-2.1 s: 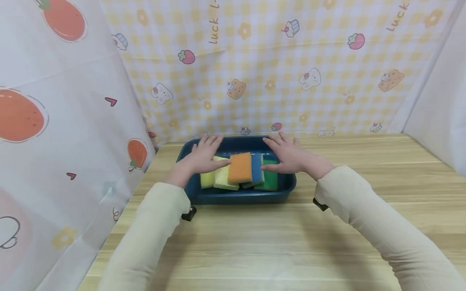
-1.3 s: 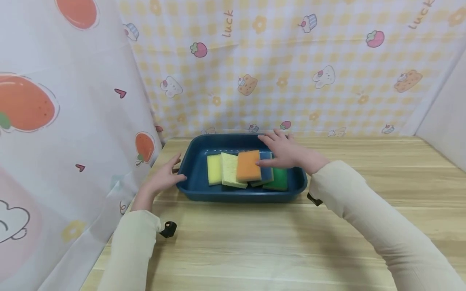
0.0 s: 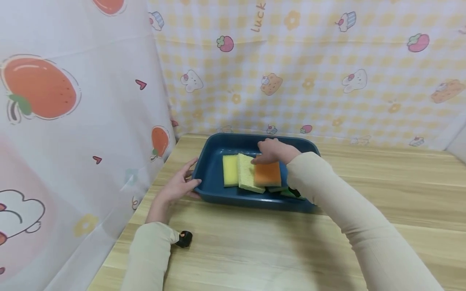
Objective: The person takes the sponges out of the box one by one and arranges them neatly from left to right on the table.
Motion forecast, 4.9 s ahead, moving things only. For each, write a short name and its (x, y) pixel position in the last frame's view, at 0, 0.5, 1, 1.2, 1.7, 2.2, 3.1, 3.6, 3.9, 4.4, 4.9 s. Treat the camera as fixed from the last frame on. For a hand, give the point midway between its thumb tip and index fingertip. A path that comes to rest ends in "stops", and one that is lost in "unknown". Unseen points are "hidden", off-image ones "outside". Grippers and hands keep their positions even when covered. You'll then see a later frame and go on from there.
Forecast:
orange sponge: (267, 171) (267, 172) (269, 172) (270, 170) (265, 174) (257, 181) (245, 204) (242, 213) (239, 219) (235, 231) (231, 240)
right hand: (253, 154) (254, 167) (255, 167) (255, 163) (252, 167) (245, 172) (232, 192) (227, 203) (223, 208) (219, 216) (215, 224)

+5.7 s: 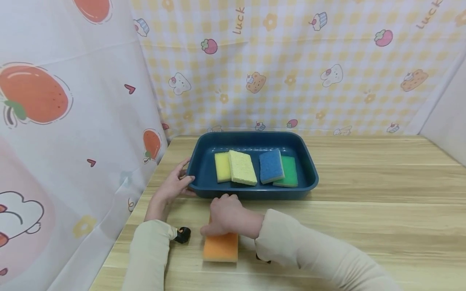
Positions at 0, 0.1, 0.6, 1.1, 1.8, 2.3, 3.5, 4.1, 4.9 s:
right hand: (207, 222) (207, 223) (207, 226) (207, 220) (210, 220) (213, 195) (225, 155) (227, 152) (228, 155)

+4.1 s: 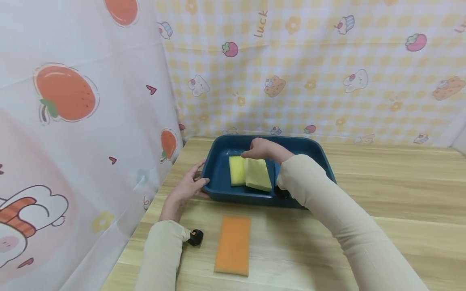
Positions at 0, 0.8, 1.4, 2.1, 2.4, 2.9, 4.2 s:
large pale yellow sponge: (257, 173) (257, 174) (256, 173) (257, 170) (258, 168) (262, 173) (272, 204)
right hand: (243, 155) (244, 158) (245, 161) (245, 158) (246, 155) (248, 158) (257, 187)

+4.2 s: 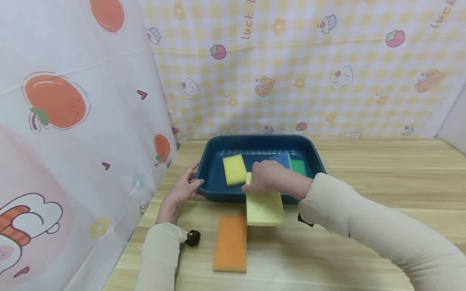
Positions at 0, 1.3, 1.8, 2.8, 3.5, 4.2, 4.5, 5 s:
large pale yellow sponge: (264, 200) (271, 238) (269, 243) stops
right hand: (248, 184) (254, 217) (254, 224) (253, 226) (254, 225) (255, 195) (255, 177) (257, 157)

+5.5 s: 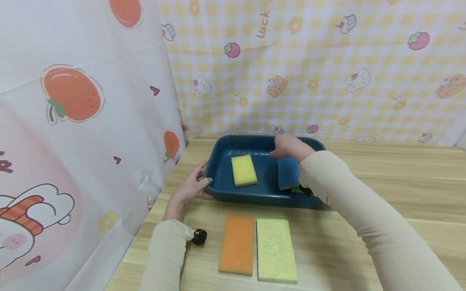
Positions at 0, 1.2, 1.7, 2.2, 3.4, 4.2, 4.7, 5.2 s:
blue sponge: (289, 173) (283, 173) (285, 173) (287, 170) (298, 175) (306, 191) (314, 201) (322, 211)
right hand: (272, 155) (274, 163) (276, 166) (278, 163) (286, 160) (289, 170) (292, 174) (297, 181)

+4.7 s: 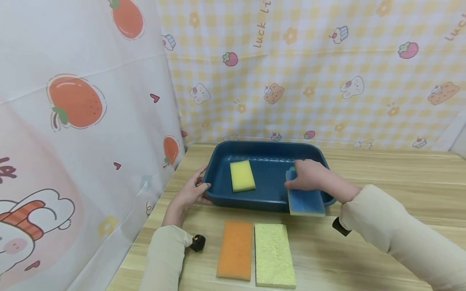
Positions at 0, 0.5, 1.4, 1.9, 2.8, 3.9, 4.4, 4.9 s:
blue sponge: (305, 194) (310, 202) (319, 227) (320, 238) (316, 253) stops
right hand: (289, 178) (294, 185) (298, 206) (298, 216) (296, 231) (295, 236) (296, 237) (300, 227)

